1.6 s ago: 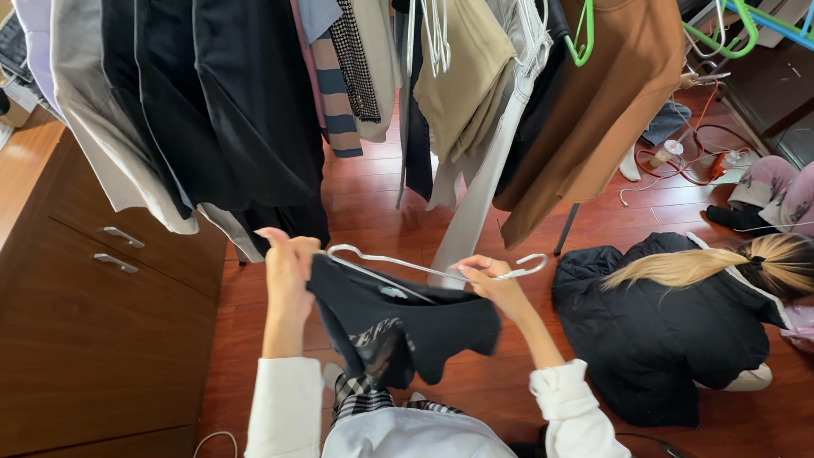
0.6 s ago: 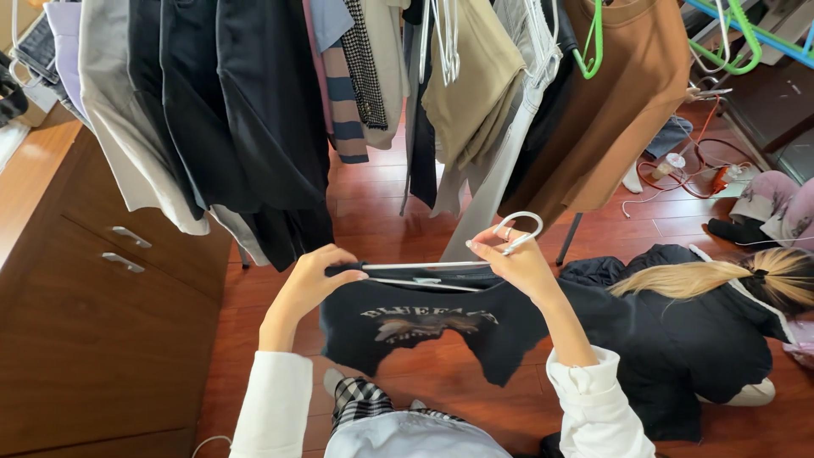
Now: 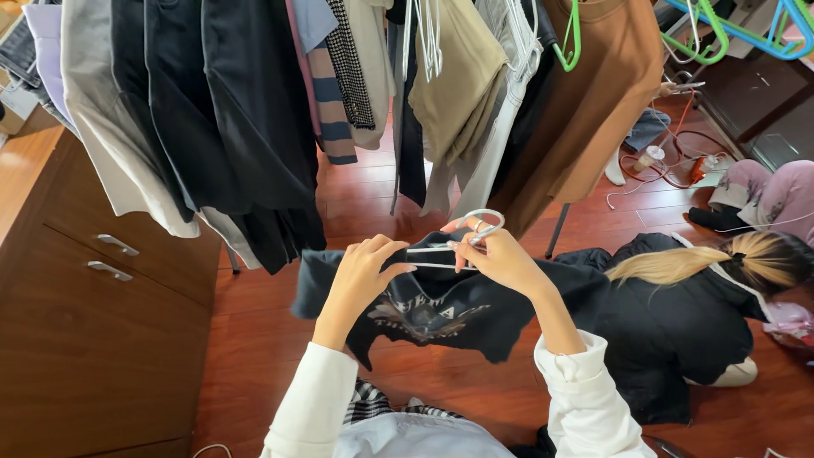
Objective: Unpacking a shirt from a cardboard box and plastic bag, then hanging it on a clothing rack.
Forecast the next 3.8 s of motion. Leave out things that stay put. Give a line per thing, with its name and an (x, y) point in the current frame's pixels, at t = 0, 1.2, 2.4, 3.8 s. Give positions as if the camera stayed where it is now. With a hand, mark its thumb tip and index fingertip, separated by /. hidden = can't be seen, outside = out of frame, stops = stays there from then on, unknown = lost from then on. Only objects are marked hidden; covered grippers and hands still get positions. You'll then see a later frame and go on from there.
dark printed T-shirt: (432, 308) (413, 321) (435, 286) (312, 126)
white clothes hanger: (445, 249) (426, 239) (399, 159) outside
left hand: (413, 267)/(405, 250) (352, 267)/(332, 261) (445, 209)/(442, 213) outside
right hand: (453, 244)/(446, 231) (533, 282)/(541, 303) (451, 255)/(445, 253) (391, 14)/(386, 7)

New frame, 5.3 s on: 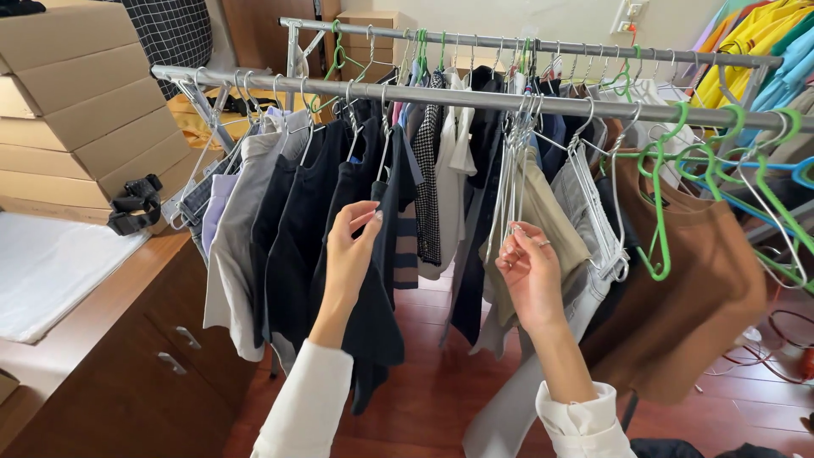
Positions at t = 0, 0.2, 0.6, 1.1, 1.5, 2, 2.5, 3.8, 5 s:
dark printed T-shirt: (379, 280) (358, 289) (358, 289) (358, 289) hidden hidden hidden hidden hidden
left hand: (380, 214)/(376, 203) (339, 244)/(342, 237) (213, 297)/(231, 292) outside outside outside outside outside outside
right hand: (517, 231)/(514, 223) (526, 252)/(523, 243) (458, 261)/(458, 250) (199, 277)/(198, 268) (46, 312)/(47, 303) outside outside/(5, 320) outside outside

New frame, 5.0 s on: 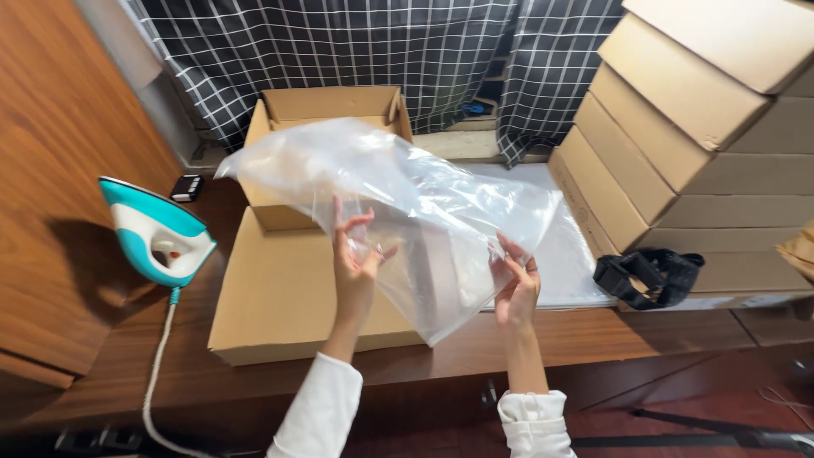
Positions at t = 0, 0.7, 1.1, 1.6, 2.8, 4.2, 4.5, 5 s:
clear plastic zip bag: (401, 204) (381, 226) (377, 230) (377, 233) (379, 239) (376, 234) stops
left hand: (378, 249)/(369, 222) (335, 299)/(359, 288) (339, 302)/(350, 302) (393, 297)/(405, 305) (437, 318)/(438, 333) (429, 309)/(429, 330) (442, 310)/(443, 329) (446, 310)/(447, 327)
right hand: (506, 254)/(512, 244) (376, 288)/(375, 285) (441, 296)/(437, 306) (446, 305)/(455, 328) (429, 312)/(447, 339) (427, 304)/(431, 319) (431, 298)/(439, 314) (436, 295)/(440, 310)

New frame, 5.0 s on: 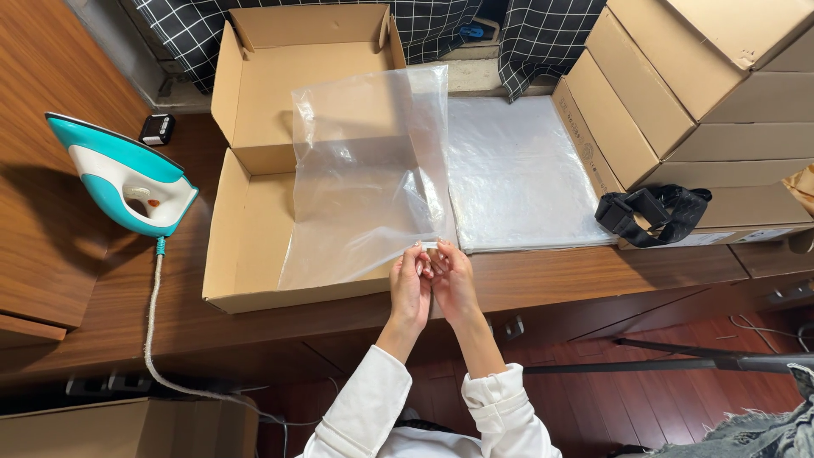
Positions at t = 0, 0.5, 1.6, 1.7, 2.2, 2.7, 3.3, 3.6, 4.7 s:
clear plastic zip bag: (369, 176) (369, 173) (368, 174) (365, 175) (355, 168) (351, 176) (352, 152) (435, 103) (508, 159)
left hand: (448, 255)/(449, 272) (425, 242)/(426, 256) (285, 256)/(289, 268) (278, 251)/(279, 258) (244, 239)/(298, 235) (297, 203)/(297, 214) (283, 153)/(272, 151) (344, 133)/(336, 139) (460, 149)/(456, 147)
right hand: (438, 240)/(441, 256) (441, 241)/(438, 259) (494, 242)/(499, 259) (487, 241)/(491, 255) (455, 227)/(472, 227) (421, 198)/(447, 200) (448, 162)/(443, 166) (540, 142)/(531, 145) (585, 185)/(582, 178)

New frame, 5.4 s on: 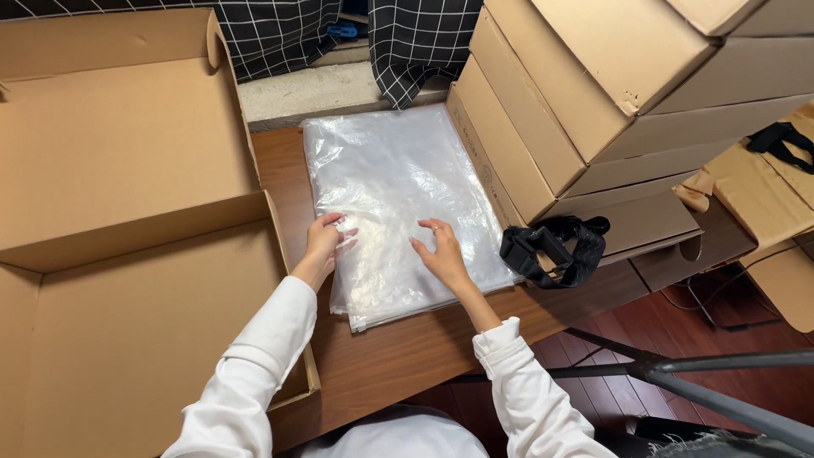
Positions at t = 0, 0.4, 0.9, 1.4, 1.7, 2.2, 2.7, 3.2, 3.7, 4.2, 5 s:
left hand: (340, 239)/(338, 215) (346, 238)/(342, 221) (345, 235)/(342, 223) (355, 246)/(343, 227) (339, 241)/(330, 227) (407, 276)/(398, 235) (375, 298)/(366, 236) (377, 296)/(365, 236) (376, 183)/(367, 168) (362, 171)/(352, 159) (379, 158)/(355, 152)
right hand: (413, 243)/(420, 223) (450, 238)/(467, 224) (469, 249)/(478, 235) (438, 245)/(447, 231) (446, 247)/(462, 231) (446, 252)/(462, 232) (442, 247)/(457, 230) (445, 200)/(450, 185) (441, 193)/(448, 178) (376, 175)/(371, 155) (419, 131)/(432, 122)

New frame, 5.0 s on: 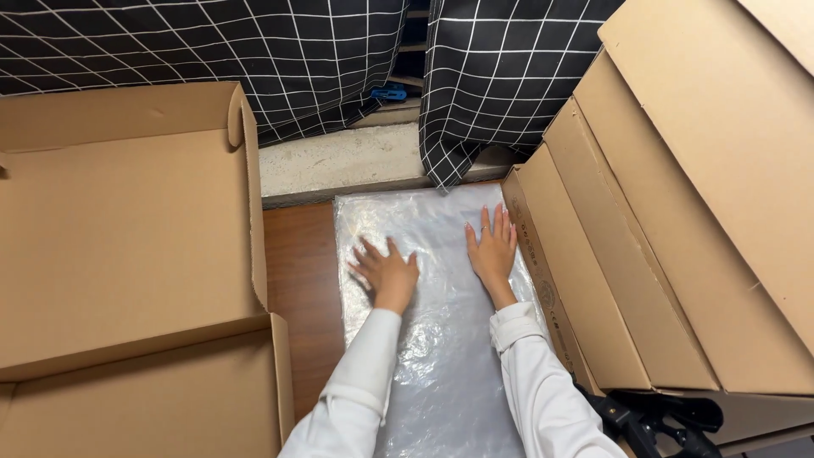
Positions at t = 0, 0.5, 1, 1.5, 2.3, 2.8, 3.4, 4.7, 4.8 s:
clear plastic zip bag: (439, 312) (434, 303) (432, 295) (436, 321) (438, 322) (439, 334) (443, 355) (427, 375) (427, 375)
left hand: (415, 254)/(386, 240) (416, 214)/(412, 200) (381, 218)/(361, 204) (405, 265)/(390, 248) (420, 342)/(399, 317) (389, 357)/(367, 334) (415, 434)/(391, 393) outside outside
right hand: (467, 225)/(484, 210) (431, 218)/(430, 199) (469, 209)/(485, 194) (429, 271)/(434, 245) (448, 348)/(478, 320) (488, 369)/(502, 340) (504, 414)/(532, 382) (289, 368)/(297, 336) (285, 370)/(291, 339)

